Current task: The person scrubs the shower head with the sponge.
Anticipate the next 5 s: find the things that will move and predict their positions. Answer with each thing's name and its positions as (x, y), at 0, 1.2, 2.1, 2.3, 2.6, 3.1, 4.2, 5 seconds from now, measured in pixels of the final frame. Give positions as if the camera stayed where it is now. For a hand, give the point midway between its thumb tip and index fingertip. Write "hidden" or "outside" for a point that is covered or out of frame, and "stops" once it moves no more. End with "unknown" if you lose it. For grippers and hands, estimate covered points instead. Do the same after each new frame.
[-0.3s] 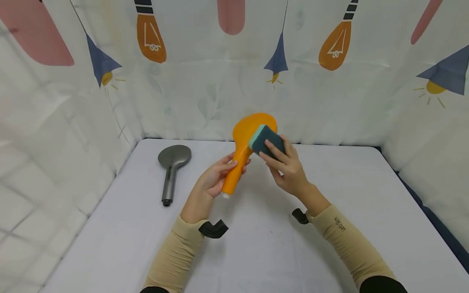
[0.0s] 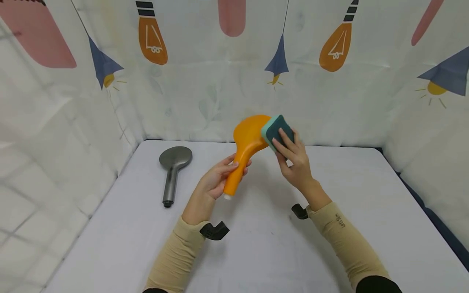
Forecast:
orange shower head: (246, 146) (252, 150) (258, 154) (257, 154) (256, 161) (262, 161) (249, 146) (258, 154)
green two-layer sponge: (278, 133) (285, 135) (295, 134) (288, 136) (270, 146) (280, 137) (291, 137) (286, 133)
left hand: (235, 158) (239, 162) (244, 167) (243, 167) (245, 169) (249, 172) (236, 161) (244, 165)
right hand: (265, 149) (276, 147) (292, 138) (278, 145) (263, 159) (270, 146) (288, 142) (276, 142)

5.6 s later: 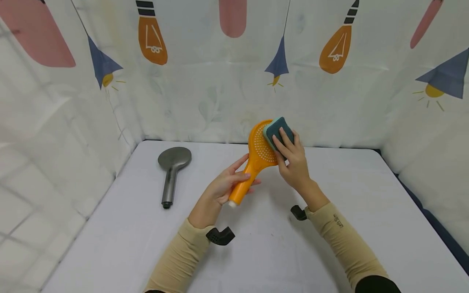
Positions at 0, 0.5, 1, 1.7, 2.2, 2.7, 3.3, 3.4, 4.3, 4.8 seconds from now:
orange shower head: (258, 159) (257, 162) (259, 164) (257, 158) (253, 159) (252, 156) (240, 146) (241, 146) (244, 149) (258, 161)
green two-layer sponge: (279, 135) (269, 144) (272, 134) (289, 125) (260, 133) (277, 129) (262, 147) (264, 147) (278, 140) (284, 129)
left hand: (244, 166) (244, 166) (247, 169) (242, 165) (241, 165) (237, 162) (225, 155) (226, 155) (230, 156) (244, 167)
right hand: (268, 145) (261, 156) (262, 145) (276, 131) (251, 144) (264, 140) (252, 161) (256, 159) (269, 152) (271, 139)

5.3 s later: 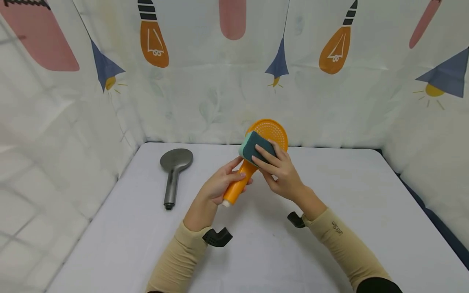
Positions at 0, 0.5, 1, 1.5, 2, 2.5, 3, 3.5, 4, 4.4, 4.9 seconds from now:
orange shower head: (249, 167) (253, 157) (258, 166) (255, 161) (259, 164) (258, 170) (255, 159) (244, 152) stops
green two-layer sponge: (256, 149) (288, 139) (272, 138) (268, 146) (281, 134) (255, 145) (289, 134) (270, 146) (282, 144) (268, 148) (261, 148)
left hand: (238, 164) (239, 164) (245, 169) (242, 166) (246, 168) (247, 171) (240, 165) (230, 158) (228, 156) (230, 157) (234, 159)
right hand: (248, 165) (278, 150) (261, 148) (257, 159) (269, 143) (248, 159) (279, 140) (262, 158) (273, 156) (258, 159) (253, 163)

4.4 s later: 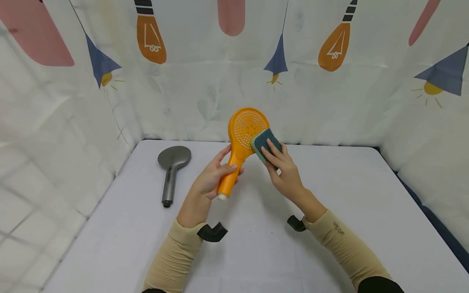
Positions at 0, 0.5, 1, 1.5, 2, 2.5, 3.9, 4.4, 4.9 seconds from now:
orange shower head: (241, 147) (241, 150) (245, 149) (245, 150) (250, 152) (255, 157) (230, 151) (220, 149) (220, 149)
green two-layer sponge: (267, 146) (260, 146) (268, 146) (281, 144) (287, 134) (285, 127) (281, 138) (278, 144) (266, 150)
left hand: (228, 155) (233, 157) (232, 157) (230, 157) (235, 160) (241, 165) (230, 161) (210, 147) (211, 149)
right hand: (257, 157) (252, 161) (257, 162) (273, 157) (277, 141) (273, 134) (272, 147) (269, 153) (258, 161)

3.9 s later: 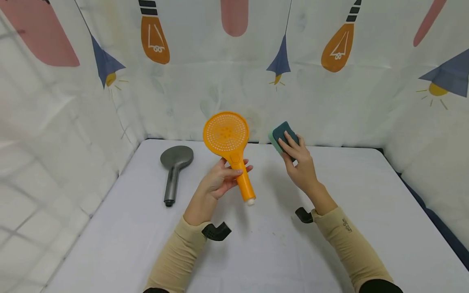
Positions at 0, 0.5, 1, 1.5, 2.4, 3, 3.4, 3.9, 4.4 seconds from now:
orange shower head: (232, 151) (223, 149) (223, 149) (225, 150) (223, 150) (228, 151) (225, 149) (222, 147) (227, 148)
green two-layer sponge: (284, 138) (280, 144) (268, 151) (258, 161) (250, 170) (254, 166) (254, 167) (251, 171) (247, 172)
left hand: (233, 161) (212, 147) (213, 149) (213, 150) (208, 147) (214, 150) (212, 148) (210, 146) (214, 146)
right hand: (274, 147) (271, 154) (260, 161) (251, 171) (243, 182) (248, 171) (246, 176) (242, 186) (240, 186)

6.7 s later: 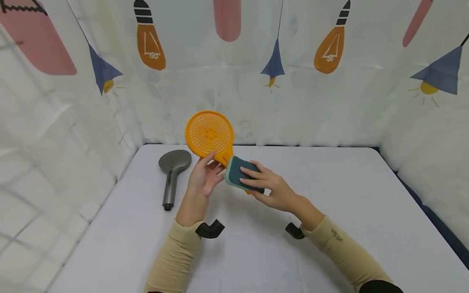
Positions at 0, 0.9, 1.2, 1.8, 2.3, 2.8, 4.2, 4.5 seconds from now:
orange shower head: (220, 150) (212, 148) (211, 148) (215, 148) (217, 149) (228, 155) (219, 152) (221, 152)
green two-layer sponge: (244, 174) (250, 180) (259, 170) (257, 168) (260, 170) (249, 169) (252, 174) (254, 170)
left hand: (205, 149) (197, 147) (195, 147) (199, 148) (203, 149) (213, 153) stops
right hand: (239, 187) (245, 191) (253, 185) (251, 182) (253, 183) (243, 183) (246, 184) (248, 182)

